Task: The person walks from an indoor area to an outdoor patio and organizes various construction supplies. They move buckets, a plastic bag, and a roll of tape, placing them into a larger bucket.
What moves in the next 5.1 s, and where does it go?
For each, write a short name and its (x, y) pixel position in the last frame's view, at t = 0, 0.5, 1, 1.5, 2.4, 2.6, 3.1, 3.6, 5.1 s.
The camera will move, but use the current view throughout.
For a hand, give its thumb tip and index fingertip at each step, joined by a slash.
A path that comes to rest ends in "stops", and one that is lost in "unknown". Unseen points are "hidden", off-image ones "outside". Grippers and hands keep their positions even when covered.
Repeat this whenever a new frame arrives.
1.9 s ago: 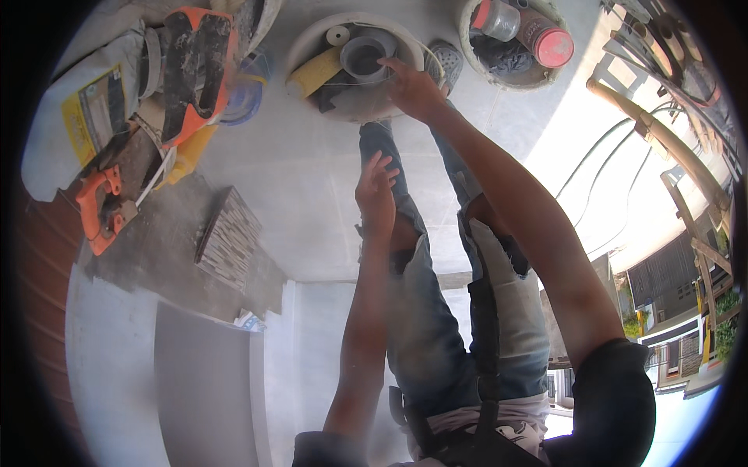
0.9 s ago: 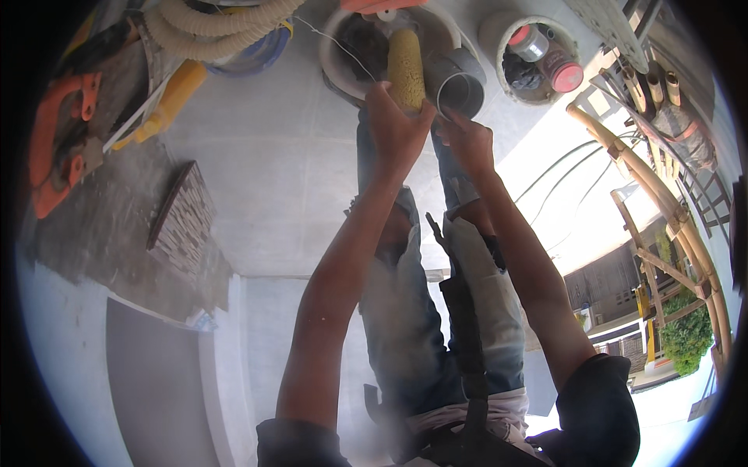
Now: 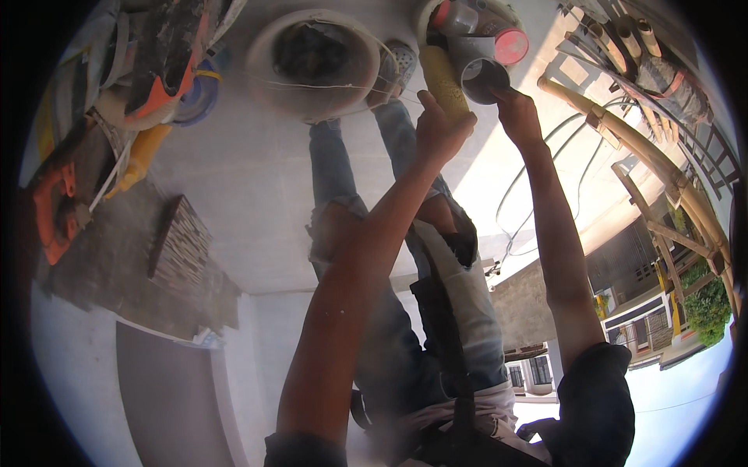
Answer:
yellow paint roller sleeve: (443, 82) (451, 82) (445, 75) (433, 79) (420, 95) (399, 95) (393, 93) (382, 98) hidden
left hand: (470, 114)/(436, 101) (475, 110)/(443, 97) (459, 92)/(433, 88) (425, 96)/(410, 95) (399, 119)/(389, 110) (379, 119)/(369, 106) (361, 135)/(357, 122) (346, 144)/(339, 122) unknown
right hand: (500, 98)/(491, 87) (498, 82)/(491, 67) (503, 82)/(501, 71) unknown

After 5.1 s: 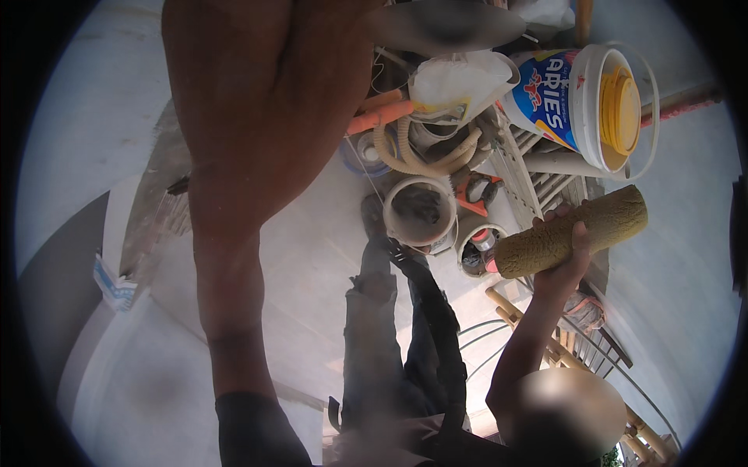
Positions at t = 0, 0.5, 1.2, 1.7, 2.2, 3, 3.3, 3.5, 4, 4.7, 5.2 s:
yellow paint roller sleeve: (572, 231) (532, 152) (360, 81) (360, 81) hidden hidden hidden hidden hidden hidden hidden
spool of white string: hidden hidden hidden hidden hidden (431, 232) (424, 245) (409, 247) (413, 247) (398, 226) (411, 233)
left hand: outside/(354, 3) outside/(284, 4) unknown
right hand: (579, 228)/(575, 207) (509, 168)/(547, 140) (276, 233)/(269, 158) (429, 235)/(423, 226) (335, 276)/(338, 253) (413, 296)/(408, 292) (417, 320)/(411, 315) (400, 320)/(395, 313) (416, 256)/(411, 251) (413, 235)/(411, 228) (408, 247)/(412, 238)

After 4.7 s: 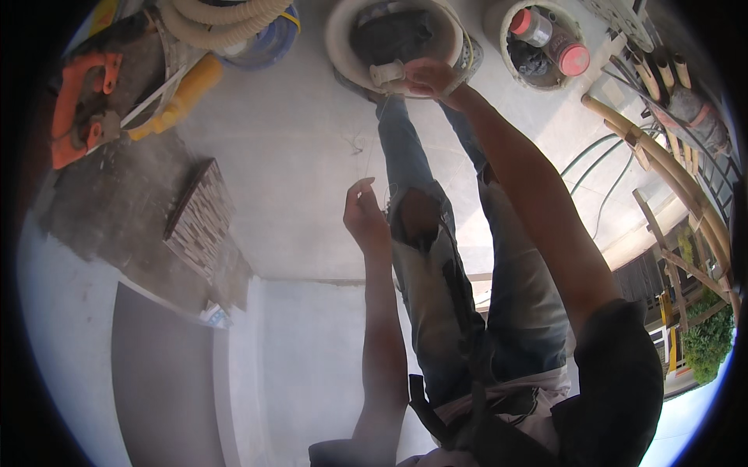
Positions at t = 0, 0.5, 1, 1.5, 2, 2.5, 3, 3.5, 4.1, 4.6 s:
spool of white string: (387, 75) (390, 78) (418, 99) (439, 116) (419, 127) (380, 230) (202, 345) (341, 391) (339, 391) (298, 389)
left hand: (366, 187)/(374, 184) (392, 198)/(398, 198) (380, 197)/(389, 197) (346, 160)/(352, 156) (300, 192)/(299, 192) (317, 250)/(299, 208) (209, 405)/(210, 344) (262, 338)/(287, 335) (286, 364)/(307, 362) (221, 337)/(259, 338)
right hand: (415, 74)/(409, 65) (425, 90)/(424, 76) (420, 90)/(416, 71) (431, 134)/(439, 125) (419, 137)/(425, 131) (400, 253)/(375, 186) (352, 390)/(345, 375) (326, 388)/(346, 386) (336, 400)/(353, 405) (305, 364)/(330, 371)

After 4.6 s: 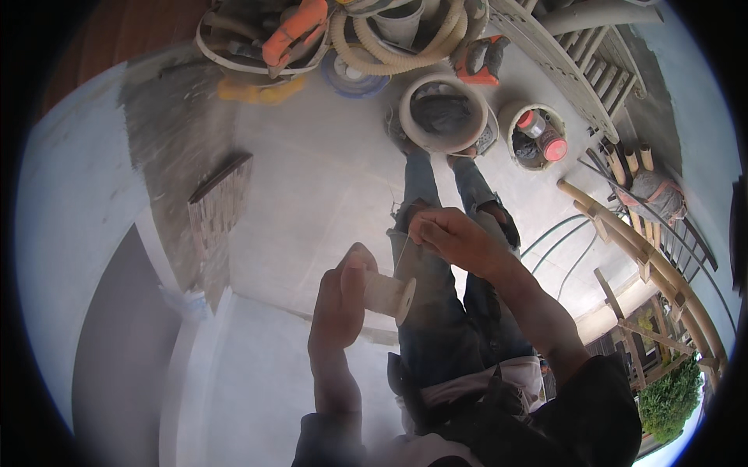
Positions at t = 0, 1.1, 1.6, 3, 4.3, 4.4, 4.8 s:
spool of white string: (388, 295) (311, 236) (362, 243) (369, 278) (295, 296) (297, 303) (283, 348)
left hand: (345, 240)/(362, 256) (295, 241)/(313, 241) (320, 233)/(341, 244) (325, 255)/(341, 266) (260, 296)/(276, 284) (260, 305)/(275, 291) (247, 338)/(266, 328)
right hand: (401, 273)/(412, 285) (395, 306)/(396, 303) (374, 274)/(386, 282) (386, 266)/(393, 273) (242, 137)/(233, 139) (205, 117)/(190, 123) outside

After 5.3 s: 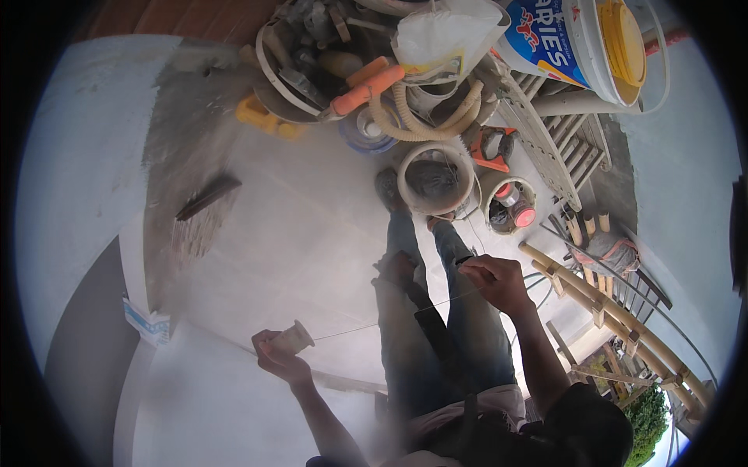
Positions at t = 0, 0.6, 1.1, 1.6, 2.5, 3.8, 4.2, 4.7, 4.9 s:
spool of white string: (292, 340) (446, 334) (498, 310) (491, 312) (517, 251) (530, 318) (532, 279) (515, 235) (502, 215)
left hand: (260, 344)/(277, 338) (406, 324)/(425, 315) (514, 303)/(493, 300) (515, 291)/(511, 292) (544, 244)/(524, 249) (533, 294)/(524, 299) (524, 265)/(525, 273) (491, 203)/(483, 213) (463, 185)/(453, 183)
right hand: (470, 271)/(473, 268) (501, 311)/(506, 270) (535, 315)/(530, 318) (529, 327)/(525, 330) (510, 333)/(503, 335) (548, 298)/(542, 307) (536, 293)/(531, 292) (513, 237)/(523, 234) (497, 219)/(512, 215)

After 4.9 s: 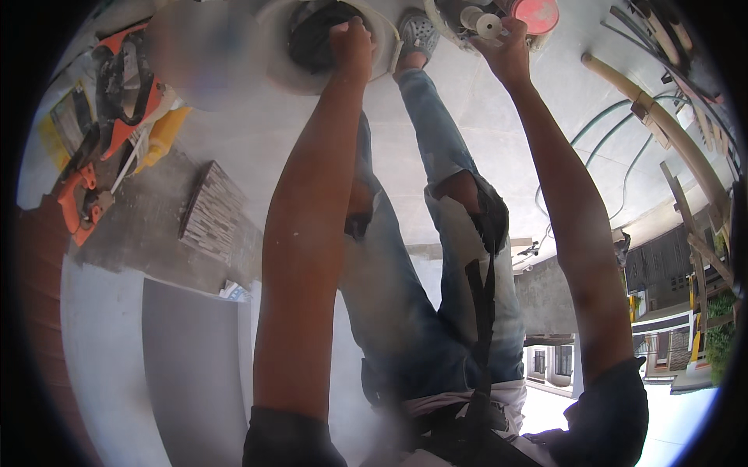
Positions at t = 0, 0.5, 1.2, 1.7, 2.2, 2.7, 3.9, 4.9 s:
spool of white string: (483, 25) (448, 4) stops
black plastic bag: (318, 37) (318, 37) (325, 26) (325, 30) (294, 117) (264, 150) (388, 156) (267, 78)
left hand: (358, 20)/(355, 23) (353, 15)/(348, 18) (356, 49)/(342, 53) (357, 54)/(346, 46) (301, 171)/(289, 167) (270, 200)/(260, 198) (381, 164)/(374, 140) (274, 105)/(272, 96)
right hand: (470, 36)/(503, 18) (460, 78)/(470, 64) (425, 81)/(429, 70) (411, 90)/(412, 83) (340, 89)/(343, 78) (285, 126)/(270, 103) (402, 170)/(403, 104) outside

